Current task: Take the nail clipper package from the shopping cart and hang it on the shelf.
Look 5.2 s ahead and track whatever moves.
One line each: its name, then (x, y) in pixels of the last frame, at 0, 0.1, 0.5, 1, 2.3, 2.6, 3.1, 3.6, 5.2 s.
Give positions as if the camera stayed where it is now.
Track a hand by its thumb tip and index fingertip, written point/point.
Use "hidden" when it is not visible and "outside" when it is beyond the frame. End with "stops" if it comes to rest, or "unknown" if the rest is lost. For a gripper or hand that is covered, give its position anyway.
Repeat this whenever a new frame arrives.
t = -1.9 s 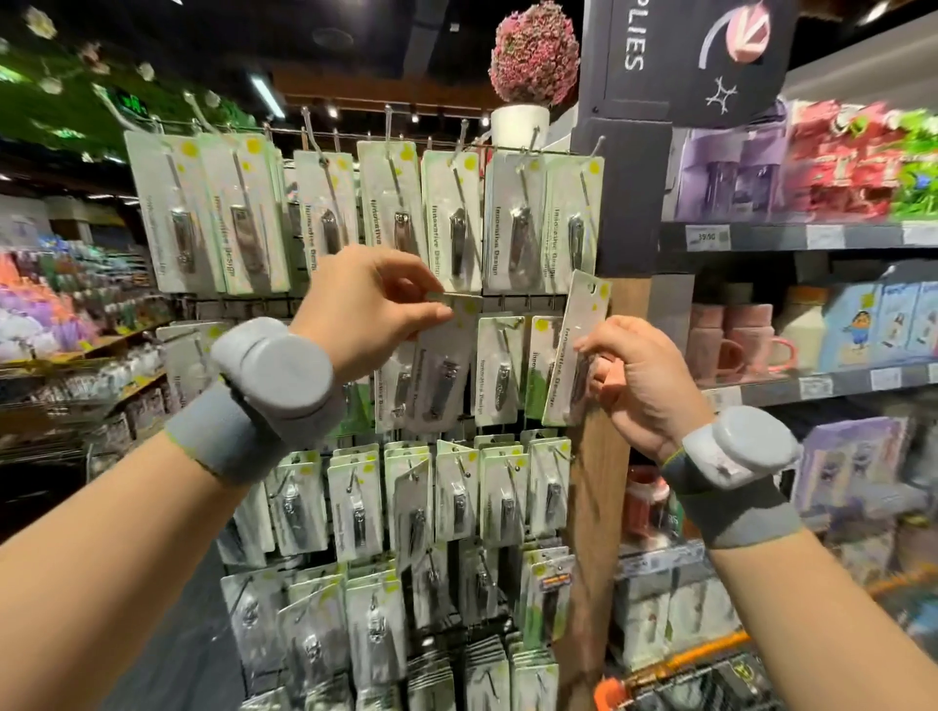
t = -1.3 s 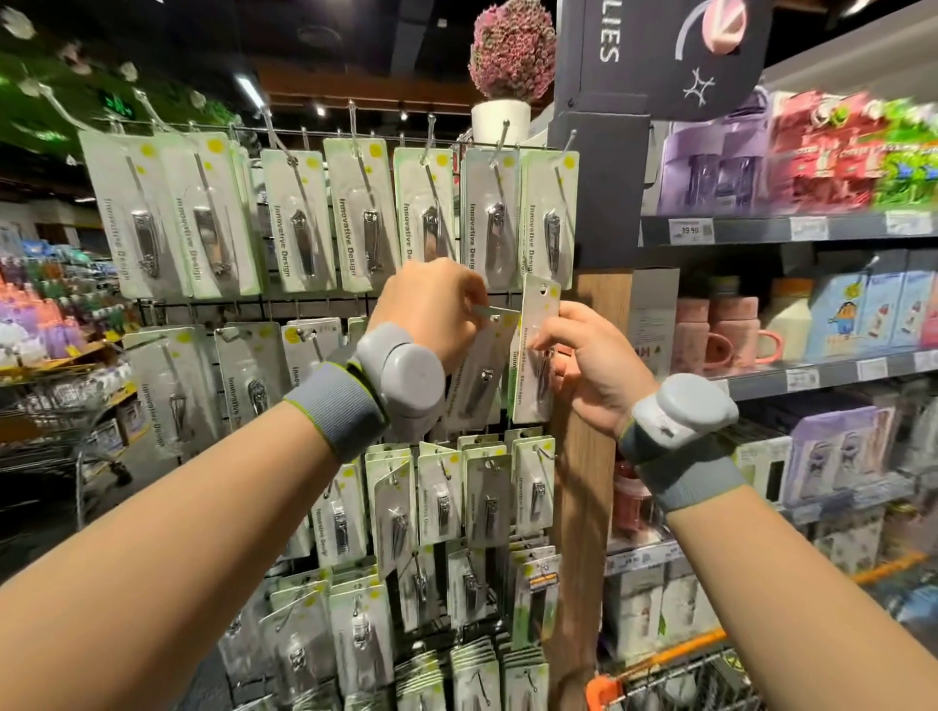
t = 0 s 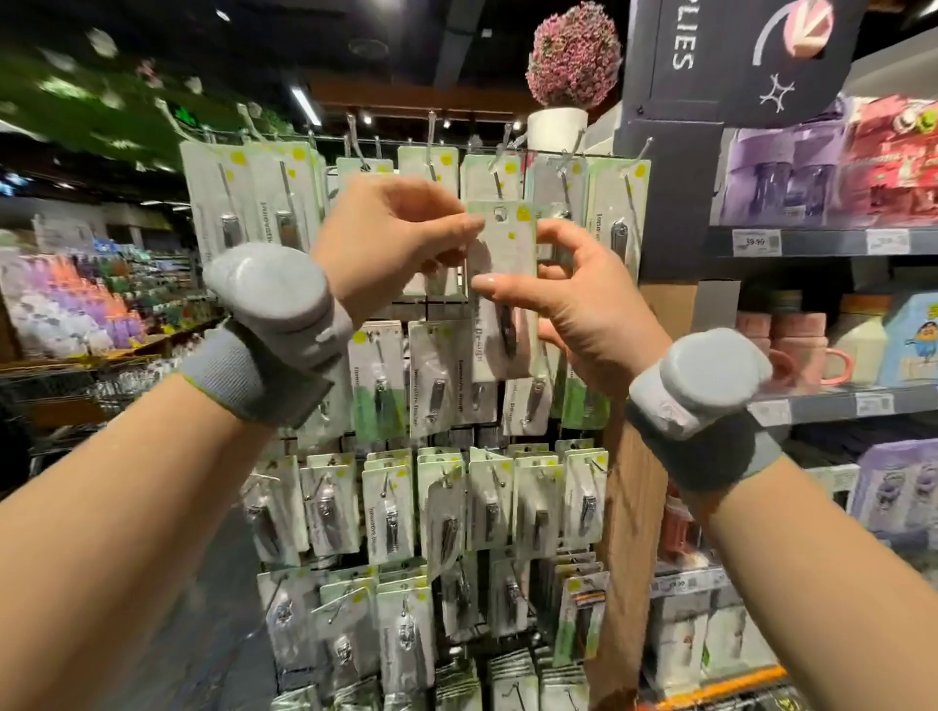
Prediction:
nail clipper package: (503, 292) (465, 289) (456, 365) (484, 386) (483, 384) (479, 374) (482, 382) (494, 370) hidden
left hand: (478, 224)/(475, 230) (441, 226)/(438, 216) (453, 308)/(453, 292) (484, 325)/(479, 323) (485, 326)/(477, 328) (469, 302)/(474, 297) (476, 306)/(473, 315) (607, 431)/(613, 435) unknown
right hand: (474, 283)/(499, 232) (434, 277)/(459, 226) (481, 313)/(489, 300) (501, 330)/(508, 324) (500, 333)/(507, 330) (492, 327)/(495, 325) (500, 311)/(497, 312) (662, 418)/(653, 418) outside

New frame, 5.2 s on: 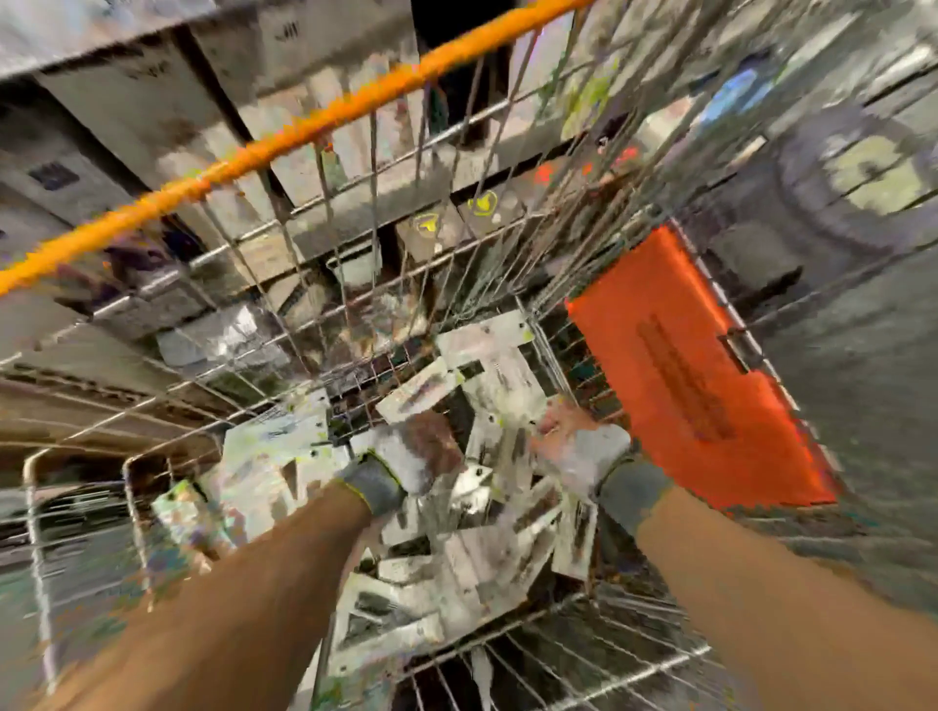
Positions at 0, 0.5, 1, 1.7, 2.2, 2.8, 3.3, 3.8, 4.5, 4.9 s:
nail clipper package: (484, 339) (484, 339) (484, 339) (484, 339) (484, 339) (477, 338) (497, 344) (446, 371) (378, 383) hidden
bunch of nail clipper packages: hidden hidden (503, 408) (487, 410) (486, 409) (496, 397) (514, 380) (510, 376) hidden hidden

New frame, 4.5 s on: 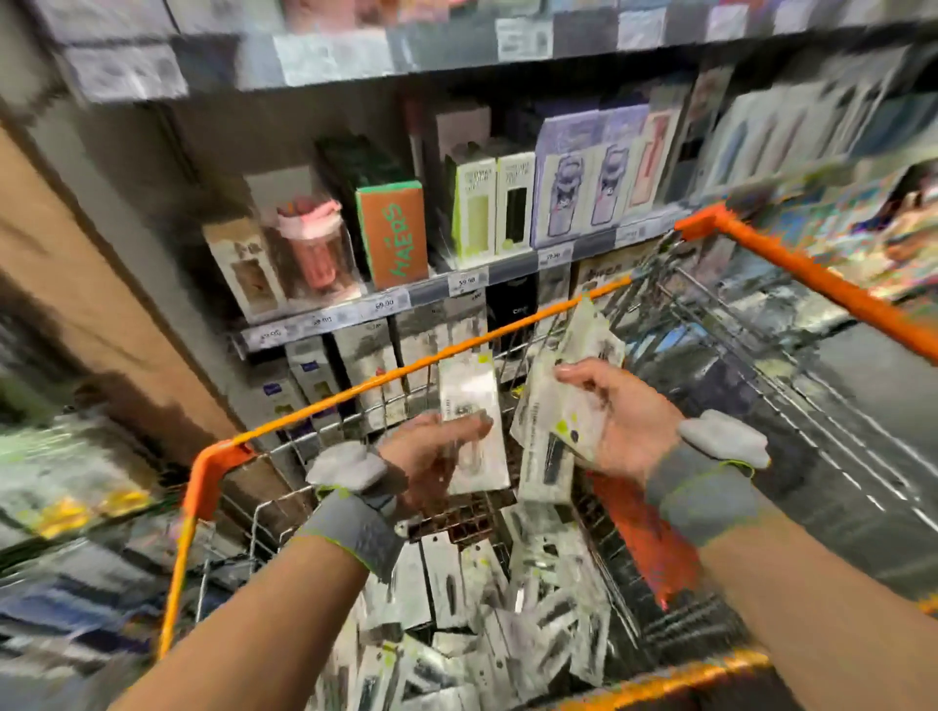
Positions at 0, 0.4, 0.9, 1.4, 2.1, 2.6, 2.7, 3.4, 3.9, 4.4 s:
nail clipper package: (473, 422) (255, 311) hidden hidden hidden outside outside outside hidden hidden
bunch of nail clipper packages: (564, 408) (419, 156) hidden hidden hidden hidden hidden hidden hidden hidden
left hand: (499, 424)/(491, 429) (247, 299)/(277, 297) unknown
right hand: (554, 366)/(570, 374) (398, 99)/(384, 74) unknown

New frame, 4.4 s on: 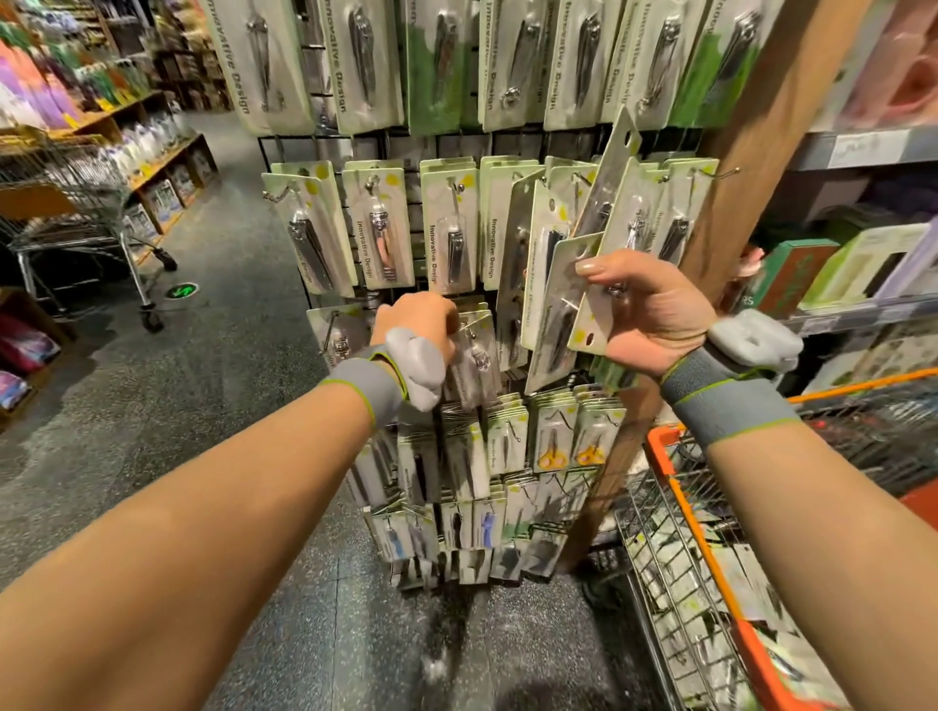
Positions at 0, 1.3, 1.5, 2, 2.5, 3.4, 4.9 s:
nail clipper package: hidden (298, 449) (300, 414) (307, 395) (326, 364) (273, 375) hidden
bunch of nail clipper packages: (586, 257) (439, 280) (398, 285) (367, 283) (375, 277) (375, 272) (513, 267)
left hand: (447, 336)/(453, 328) (297, 390)/(293, 394) (297, 362)/(296, 367) (310, 342)/(308, 344) (315, 323)/(322, 326) (349, 227)/(357, 282) (340, 185)/(366, 211)
right hand: (580, 284)/(598, 278) (428, 306)/(410, 306) (388, 309)/(368, 310) (362, 306)/(347, 303) (362, 319)/(358, 301) (369, 288)/(354, 286) (454, 253)/(455, 248)

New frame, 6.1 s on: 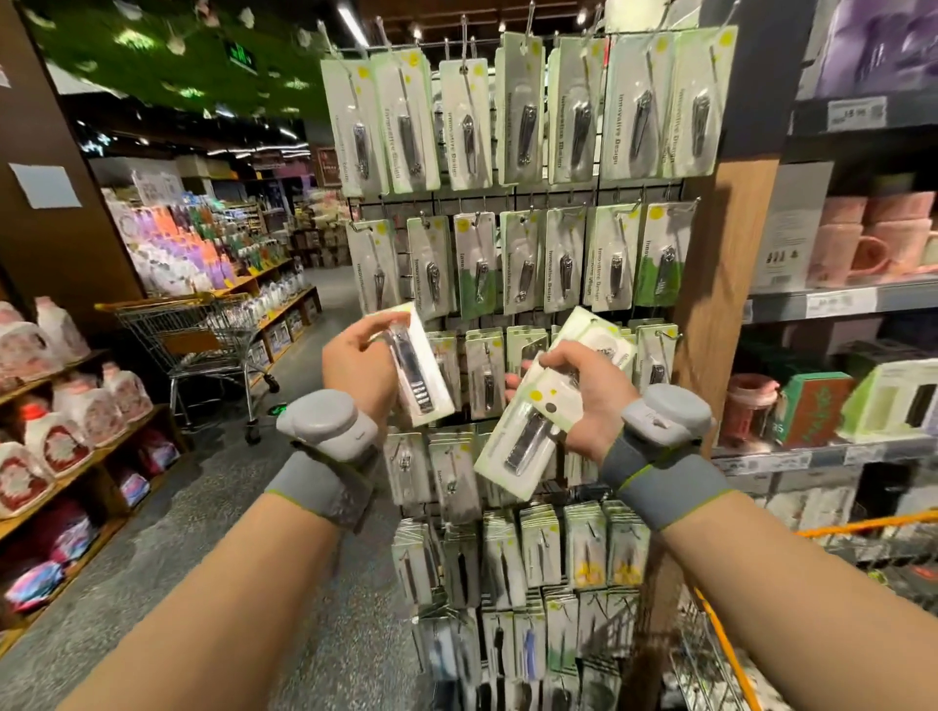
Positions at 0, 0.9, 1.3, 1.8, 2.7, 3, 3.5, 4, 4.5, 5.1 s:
bunch of nail clipper packages: (554, 403) (518, 333) (519, 303) (507, 295) (499, 295) (499, 290) (543, 236) (551, 229) (600, 252) (690, 250)
nail clipper package: (412, 364) (383, 401) (425, 386) (436, 378) (440, 372) (416, 370) (416, 370) hidden hidden hidden
nail clipper package: hidden hidden hidden hidden hidden hidden (469, 334) (418, 322) (469, 341) (562, 375)
left hand: (383, 346)/(409, 315) (384, 359)/(374, 361) (428, 349)/(424, 347) (431, 349)/(424, 348) (421, 327)/(428, 329) (461, 285)/(470, 295) (475, 353)/(475, 309) (429, 337)/(429, 255) (459, 301)/(449, 292) (565, 330)/(561, 328)
right hand: (533, 363)/(536, 363) (486, 316)/(479, 314) (485, 294)/(473, 297) (476, 292)/(464, 287) (469, 288)/(458, 286) (467, 280)/(457, 273) (496, 240)/(494, 234) (505, 243)/(498, 244) (551, 272)/(538, 272) (643, 276)/(631, 272)

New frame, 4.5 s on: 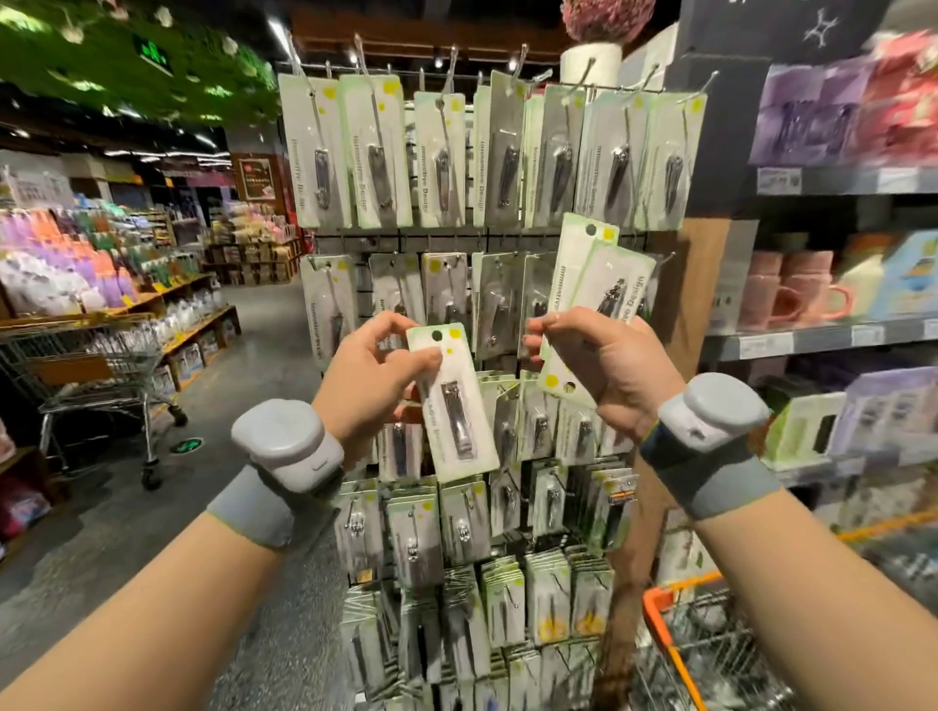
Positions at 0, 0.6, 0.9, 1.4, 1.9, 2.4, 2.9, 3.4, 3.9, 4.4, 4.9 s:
bunch of nail clipper packages: (594, 308) (675, 307) (667, 311) (650, 309) (644, 309) (631, 309) (629, 321) (672, 300) (680, 305) (730, 347) (714, 356)
nail clipper package: (453, 403) (547, 434) (559, 424) (555, 428) (562, 417) (562, 417) (562, 417) (562, 417) hidden hidden hidden
nail clipper package: hidden hidden hidden hidden hidden hidden (601, 300) (574, 307) (559, 362) (617, 413) (655, 422)
left hand: (438, 355)/(428, 345) (546, 383)/(542, 380) (558, 390)/(552, 386) (552, 390)/(546, 388) (521, 390)/(526, 382) (502, 399)/(515, 398) (604, 259)/(601, 265) (566, 257)/(573, 255) (555, 308)/(554, 293) (628, 367)/(627, 369) (649, 380)/(651, 377)
right hand: (540, 326)/(527, 326) (630, 331)/(617, 326) (630, 331)/(614, 327) (615, 329)/(604, 329) (610, 327)/(598, 330) (603, 327)/(590, 327) (601, 337)/(577, 341) (634, 305)/(610, 291) (633, 301)/(616, 308) (678, 346)/(686, 342) (674, 381)/(680, 372)

